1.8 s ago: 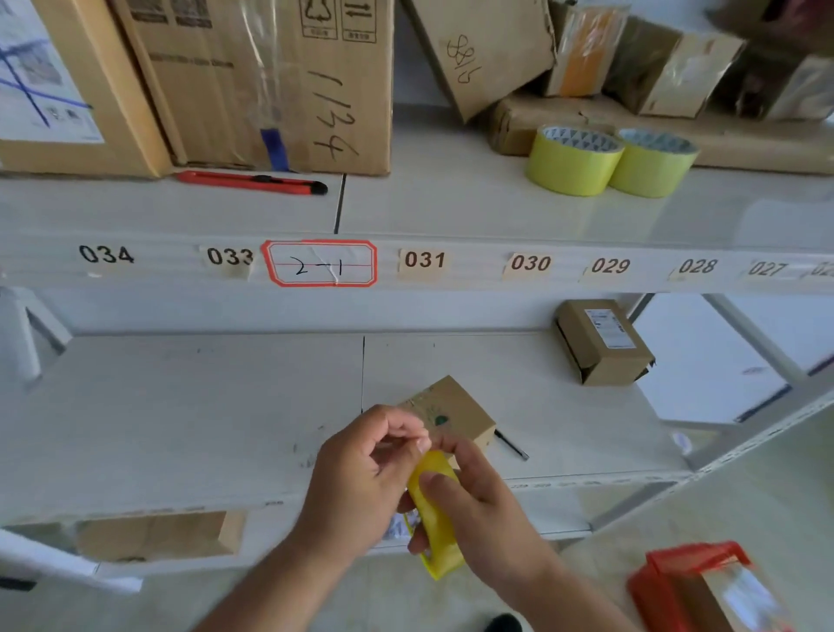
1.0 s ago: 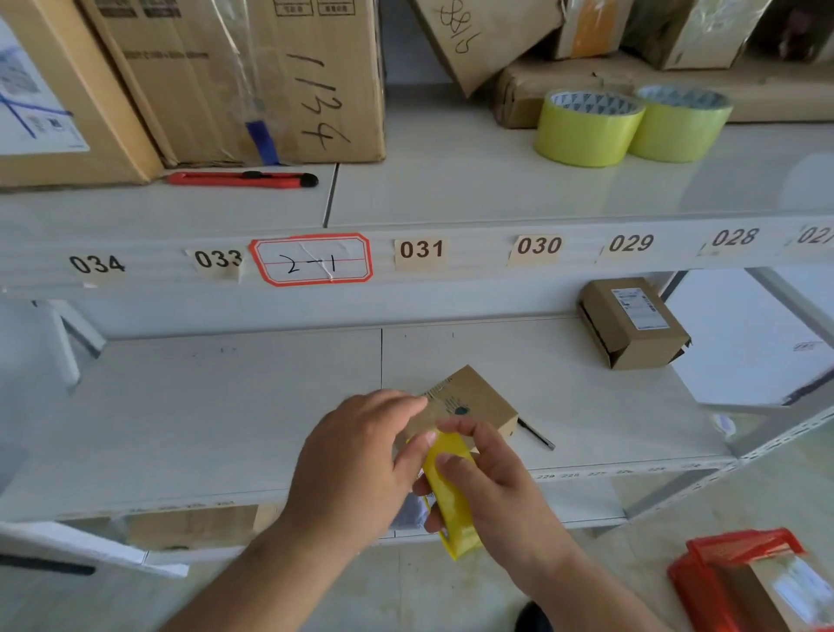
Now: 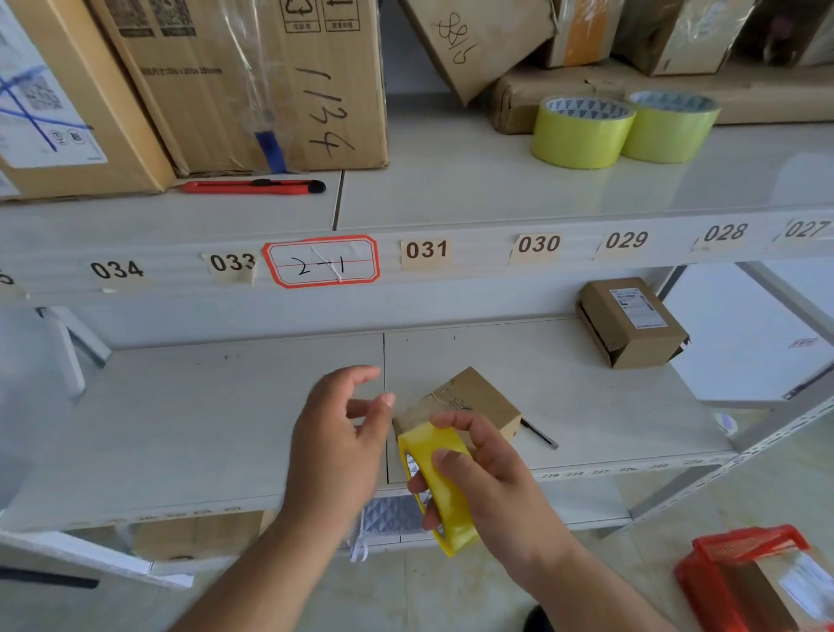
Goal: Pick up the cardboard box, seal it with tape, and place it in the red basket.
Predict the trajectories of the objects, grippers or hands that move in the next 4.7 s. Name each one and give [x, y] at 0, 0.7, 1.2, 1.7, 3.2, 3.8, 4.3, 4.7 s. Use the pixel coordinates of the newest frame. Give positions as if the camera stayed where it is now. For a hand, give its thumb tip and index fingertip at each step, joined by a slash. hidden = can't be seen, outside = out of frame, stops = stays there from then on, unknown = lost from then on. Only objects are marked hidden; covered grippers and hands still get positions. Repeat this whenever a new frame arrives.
yellow tape roll: [439, 490] [451, 488] [446, 484] [442, 486] [448, 495] [438, 473] [403, 469] [305, 445]
left hand: [385, 393]/[381, 375] [432, 410]/[429, 377] [421, 415]/[417, 390] [416, 400]/[419, 409] [421, 427]/[425, 428] [411, 407]/[393, 434] [412, 449]/[429, 459] [331, 454]/[316, 466]
right hand: [440, 451]/[431, 428] [441, 451]/[425, 430] [438, 450]/[424, 430] [436, 455]/[420, 427] [440, 465]/[422, 440] [434, 473]/[436, 415] [420, 446]/[415, 462] [458, 459]/[457, 482]

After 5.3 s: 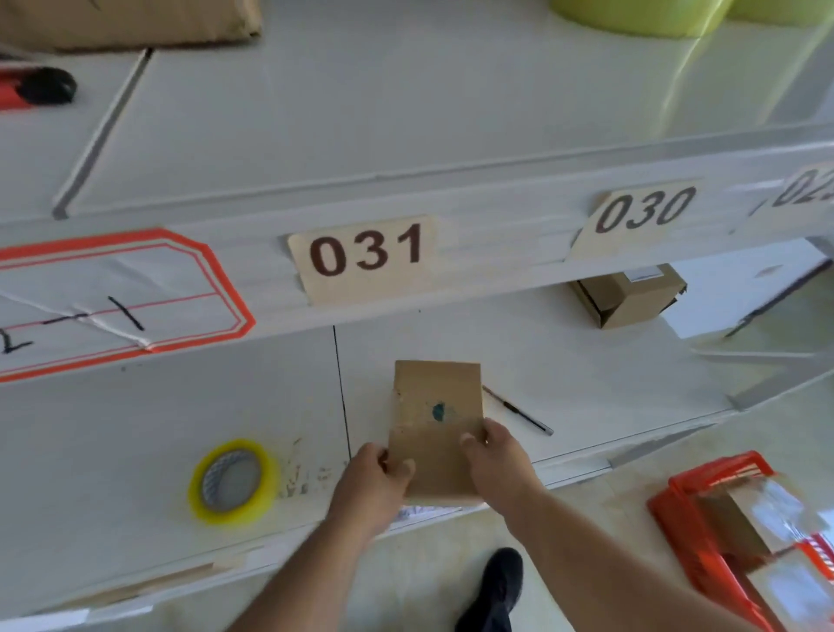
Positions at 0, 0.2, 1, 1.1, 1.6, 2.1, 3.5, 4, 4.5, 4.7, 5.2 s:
small cardboard box with green logo: [438, 430] [431, 441] [438, 439] [437, 440] [452, 435] [444, 445] [448, 459] [452, 436] [445, 444] [455, 445] [437, 437]
left hand: [412, 458]/[400, 465] [407, 492]/[409, 495] [385, 420]/[370, 425] [410, 447]/[403, 453] [394, 420]/[407, 424] [408, 424]/[410, 421] [397, 456]/[421, 467] [410, 426]/[425, 428] [415, 423]/[375, 390] [418, 423]/[384, 396] [364, 467]/[355, 477]
right hand: [471, 434]/[465, 425] [469, 422]/[472, 396] [432, 405]/[465, 378] [447, 393]/[463, 405] [432, 506]/[431, 453] [440, 420]/[446, 379] [453, 412]/[461, 413] [425, 508]/[430, 449] [462, 416]/[502, 378] [526, 475]/[539, 467] [497, 411]/[499, 397]

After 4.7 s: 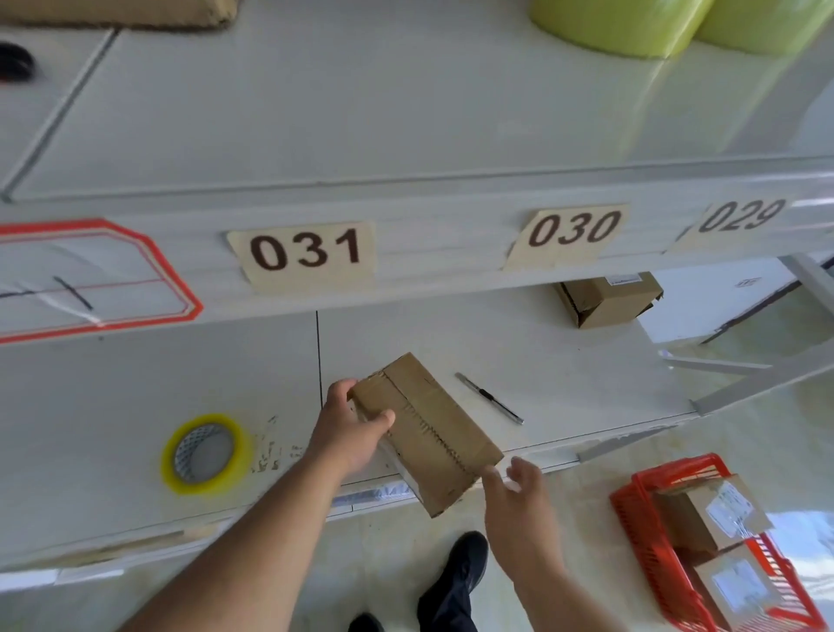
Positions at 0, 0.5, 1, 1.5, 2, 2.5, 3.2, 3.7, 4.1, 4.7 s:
yellow tape roll: [205, 453] [205, 453] [202, 463] [262, 489] [321, 550] [367, 616] [520, 464] [543, 376] [538, 384] [536, 393]
small cardboard box with green logo: [425, 433] [410, 424] stops
left hand: [390, 410]/[360, 382] [335, 449]/[325, 458] [213, 467]/[208, 456] [250, 502]/[246, 463] [302, 542]/[311, 530] [304, 553]/[306, 589] [290, 449]/[304, 464] [297, 422]/[309, 430] [301, 428]/[311, 435] [306, 428]/[317, 439]
right hand: [489, 465]/[504, 458] [468, 403]/[472, 389] [452, 459]/[454, 430] [283, 519]/[285, 479] [329, 560]/[332, 552] [349, 553]/[380, 534] [456, 461]/[511, 436] [481, 358]/[537, 365] [479, 368]/[526, 373] [474, 381]/[530, 384]

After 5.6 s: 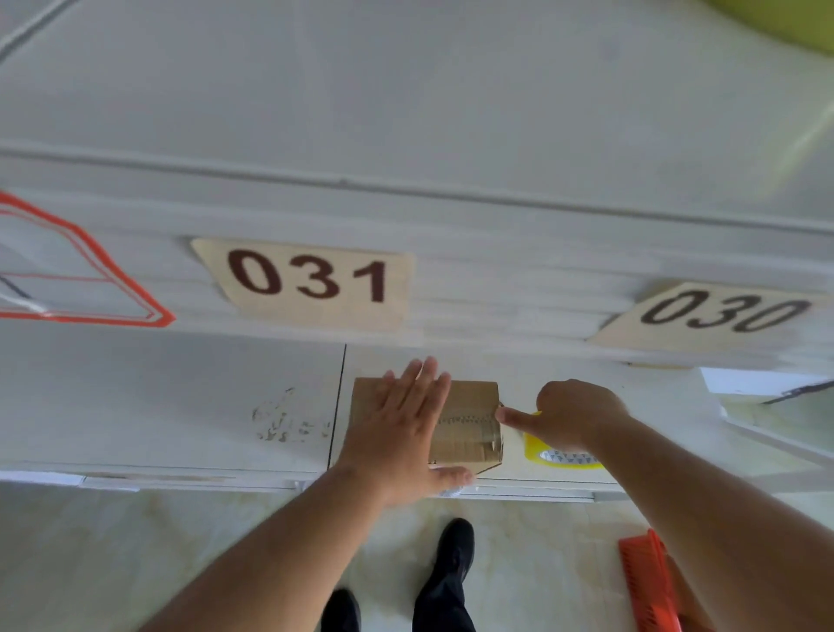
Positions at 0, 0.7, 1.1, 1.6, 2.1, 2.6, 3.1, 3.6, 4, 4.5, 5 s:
yellow tape roll: [566, 443] [565, 434] [508, 431] [517, 446] [509, 462] [536, 425] [368, 435] [530, 439] [551, 448] [533, 461] [560, 412]
small cardboard box with green logo: [430, 426] [437, 419] [455, 441] [411, 444] [411, 442] [459, 434] [406, 455] [422, 447] [421, 445] [436, 445] [498, 444]
left hand: [472, 468]/[443, 368] [509, 467]/[511, 368] [430, 491]/[421, 368] [397, 502]/[399, 386] [394, 499]/[396, 384] [463, 476]/[477, 372] [368, 492]/[380, 399] [379, 497]/[382, 393] [378, 496]/[379, 391] [429, 495]/[427, 383] [482, 490]/[475, 375]
right hand: [497, 410]/[554, 427] [522, 397]/[564, 424] [464, 391]/[524, 420] [461, 435]/[519, 430] [461, 431]/[519, 452] [493, 391]/[551, 413] [335, 411]/[382, 410] [467, 419]/[531, 419] [503, 430]/[559, 437] [493, 436]/[545, 458] [520, 375]/[569, 395]

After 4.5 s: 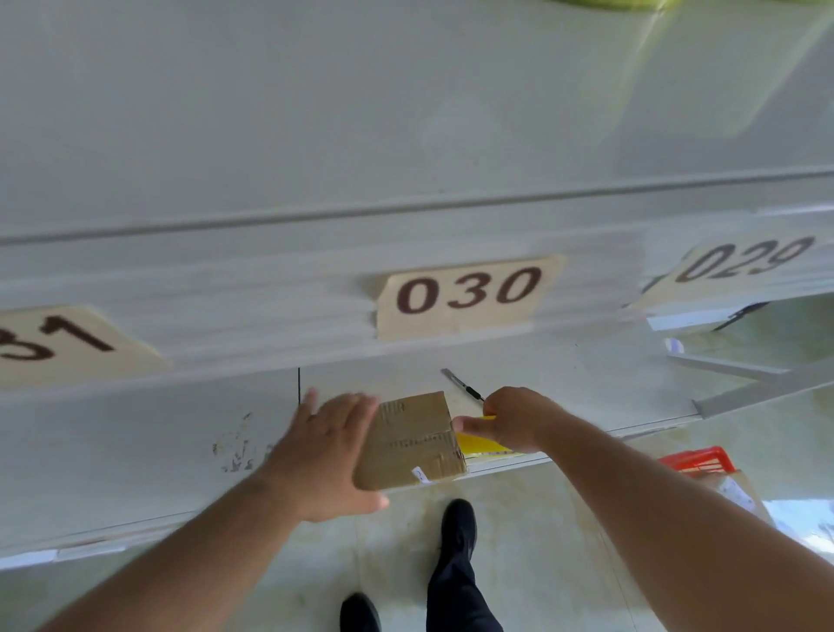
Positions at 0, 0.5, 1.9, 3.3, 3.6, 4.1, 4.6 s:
yellow tape roll: [493, 435] [490, 387] [458, 433] [392, 390] [392, 392] [391, 399] [380, 402]
small cardboard box with green logo: [395, 442] [449, 430] [354, 455] [376, 443] [389, 449] stops
slim silver and black utility knife: [470, 392] [470, 392] [470, 392] [470, 392] [470, 392] [488, 393] [465, 401]
left hand: [394, 493]/[376, 383] [440, 477]/[415, 367] [434, 487]/[412, 370] [353, 405]/[374, 394] [419, 373]/[413, 373] [406, 380]/[404, 378] [408, 375]/[415, 357]
right hand: [450, 420]/[504, 430] [445, 360]/[499, 368] [411, 422]/[470, 425] [395, 361]/[375, 410] [379, 413]/[370, 432] [487, 406]/[490, 398] [438, 402]/[436, 418]

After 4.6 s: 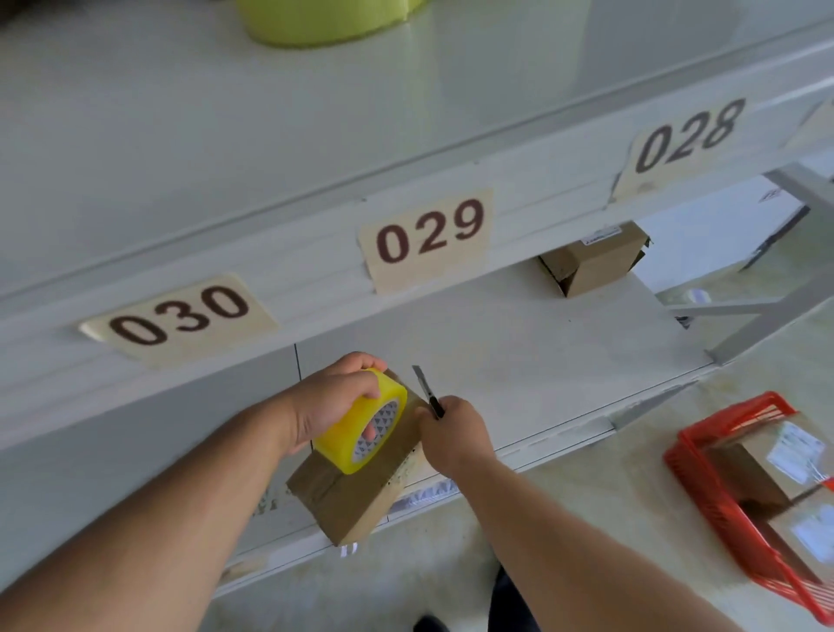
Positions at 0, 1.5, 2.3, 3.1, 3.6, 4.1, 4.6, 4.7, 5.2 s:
yellow tape roll: [358, 421] [346, 450] [346, 456] [331, 459] [184, 515] [201, 618] outside outside outside
small cardboard box with green logo: [361, 466] [361, 466] [361, 466] [355, 476] [349, 465] [320, 472] stops
slim silver and black utility knife: [434, 403] [417, 412] [471, 395] [483, 416] stops
left hand: [377, 389]/[388, 371] [383, 397]/[380, 408] [380, 402]/[375, 411] [326, 400]/[335, 410] [136, 470]/[137, 472] [194, 539]/[146, 523] [151, 560]/[113, 556] [138, 549]/[98, 554] [132, 554]/[109, 528]
right hand: [427, 408]/[428, 425] [427, 406]/[438, 428] [479, 398]/[482, 406] [381, 386]/[396, 407] [322, 578]/[327, 516] [185, 579]/[223, 526] [202, 622]/[197, 545] [199, 596]/[177, 527] [178, 580]/[145, 591]

